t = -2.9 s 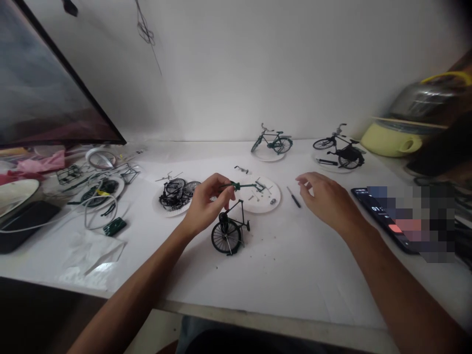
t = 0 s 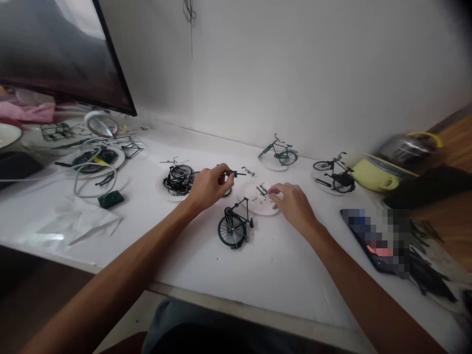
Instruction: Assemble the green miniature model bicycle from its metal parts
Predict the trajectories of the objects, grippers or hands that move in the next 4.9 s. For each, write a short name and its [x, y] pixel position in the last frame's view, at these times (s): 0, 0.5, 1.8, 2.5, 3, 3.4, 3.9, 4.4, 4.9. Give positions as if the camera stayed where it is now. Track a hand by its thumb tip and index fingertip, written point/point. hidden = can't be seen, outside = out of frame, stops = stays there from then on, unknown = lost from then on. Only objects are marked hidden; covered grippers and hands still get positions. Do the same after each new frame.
green front fork with mudguard: [232, 173] [231, 173] [234, 173] [235, 174] [234, 176] [234, 176] [258, 178] [278, 197] [281, 197]
left hand: [231, 177]/[230, 178] [231, 177]/[232, 178] [233, 177]/[232, 179] [234, 177]/[232, 180] [234, 180]/[233, 182] [234, 178]/[232, 180] [258, 181]/[252, 187] [277, 202]/[271, 204] [280, 204]/[275, 209]
right hand: [267, 194]/[268, 189] [258, 191]/[259, 183] [278, 224]/[271, 225] [278, 226]/[275, 227] [278, 224]/[272, 222] [279, 225]/[271, 227] [288, 214]/[285, 212] [290, 199]/[295, 198] [294, 202]/[303, 203]

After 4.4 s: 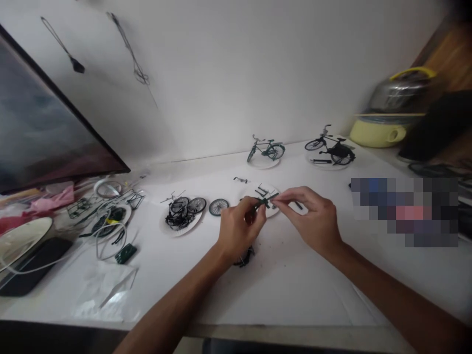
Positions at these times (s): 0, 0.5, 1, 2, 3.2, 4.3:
green front fork with mudguard: [263, 202] [265, 202] [268, 205] [271, 211] stops
left hand: [264, 207]/[261, 211] [267, 209]/[265, 214] [268, 211]/[265, 216] [275, 214]/[273, 223] [275, 212]/[272, 222] [274, 210]/[269, 222]
right hand: [275, 200]/[279, 198] [276, 203]/[286, 200] [280, 204]/[284, 204] [278, 211]/[275, 208] [278, 209]/[274, 209] [281, 202]/[272, 200]

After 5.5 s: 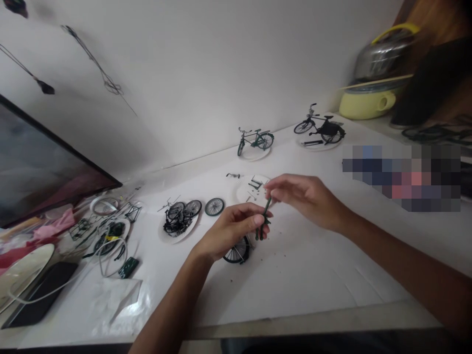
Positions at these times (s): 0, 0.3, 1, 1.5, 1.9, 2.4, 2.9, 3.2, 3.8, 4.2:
green front fork with mudguard: [264, 217] [251, 206] [246, 196] [247, 197] [249, 197] [250, 198] [250, 198] [248, 200] stops
small black-handled screwdriver: hidden [289, 187] [282, 181] [278, 190] [276, 192] [277, 192] [272, 195] [267, 199] [267, 199] [265, 203]
left hand: [265, 216]/[271, 218] [253, 204]/[258, 203] [249, 200]/[244, 194] [251, 201]/[249, 194] [254, 202]/[251, 196] [254, 202]/[251, 197] [253, 203]/[251, 197] [251, 204]/[251, 197] [249, 204]/[252, 196] [250, 206]/[251, 201]
right hand: [273, 191]/[268, 190] [291, 184]/[292, 181] [285, 181]/[280, 182] [274, 193]/[270, 194] [274, 194]/[270, 194] [274, 193]/[269, 195] [272, 195]/[264, 200] [270, 201]/[261, 205] [267, 203]/[266, 204] [267, 203]/[267, 215]

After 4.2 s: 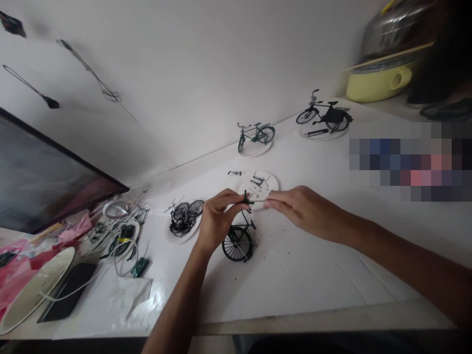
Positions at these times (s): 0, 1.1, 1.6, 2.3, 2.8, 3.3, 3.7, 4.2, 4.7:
green front fork with mudguard: [246, 201] [246, 201] [247, 203] [249, 205] [253, 207] [249, 202] [244, 210] [221, 197] [189, 239]
small black-handled screwdriver: [265, 201] [259, 204] [259, 207] [268, 210] [263, 210] hidden hidden hidden hidden
left hand: [249, 205]/[250, 200] [252, 205]/[253, 197] [252, 208]/[254, 200] [252, 210]/[255, 199] [257, 213]/[259, 202] [255, 211]/[252, 198] [255, 214]/[252, 209] [225, 196]/[229, 189] [188, 233]/[197, 217]
right hand: [266, 201]/[267, 213] [261, 212]/[262, 210] [259, 206]/[260, 221] [257, 210]/[262, 221] [260, 203]/[277, 219] [256, 206]/[266, 216] [257, 200]/[254, 202] [262, 192]/[259, 196] [295, 180]/[289, 180]

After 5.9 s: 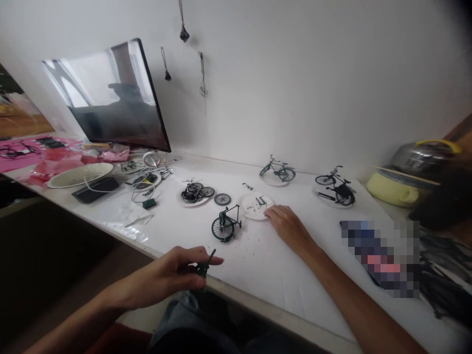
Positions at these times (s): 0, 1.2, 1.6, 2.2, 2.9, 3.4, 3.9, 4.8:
green front fork with mudguard: [203, 267] [246, 216] [246, 215] [248, 221] [251, 224] [249, 223] [248, 225] [251, 220]
left hand: [206, 279]/[216, 259] [251, 220]/[255, 216] [249, 220]/[251, 213] [249, 226]/[251, 219] [255, 229]/[256, 221] [254, 229]/[256, 223] [253, 231]/[252, 224] [249, 223]/[250, 219]
right hand: [263, 220]/[262, 213] [262, 225]/[257, 220] [263, 228]/[257, 218] [261, 231]/[257, 221] [261, 230]/[260, 225] [258, 231]/[258, 225] [259, 232]/[257, 224] [261, 227]/[259, 218]

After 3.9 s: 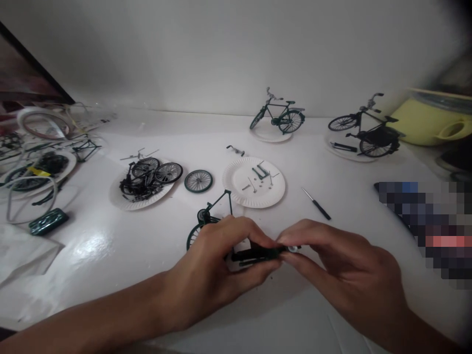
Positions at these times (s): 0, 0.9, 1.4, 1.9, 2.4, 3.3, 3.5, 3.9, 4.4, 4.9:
green front fork with mudguard: [262, 254] [268, 241] [274, 249] [263, 244] [258, 248] [209, 175] [211, 179] [210, 174] [202, 182] [219, 198]
green bicycle frame with rear wheel: [209, 220] [209, 220] [209, 220] [209, 220] [209, 220] [209, 220] [209, 220] [209, 220] [208, 240] [223, 263]
tiny silver headlamp: [293, 249] [290, 237] [296, 246] [291, 247] [286, 247] hidden hidden hidden hidden hidden
left hand: [277, 268]/[273, 254] [263, 247]/[266, 241] [264, 258]/[271, 249] [278, 260]/[277, 242] [272, 259]/[276, 245] [220, 184]/[218, 172] [209, 179]/[223, 176] [203, 171]/[223, 173] [197, 178]/[209, 181] [208, 195]/[220, 198]
right hand: [285, 256]/[284, 249] [288, 246]/[281, 227] [288, 253]/[285, 245] [285, 255]/[281, 243] [285, 253]/[288, 253] [289, 212]/[292, 213] [288, 212]/[294, 215] [287, 213]/[284, 203] [224, 196]/[225, 190] [243, 207]/[242, 208]

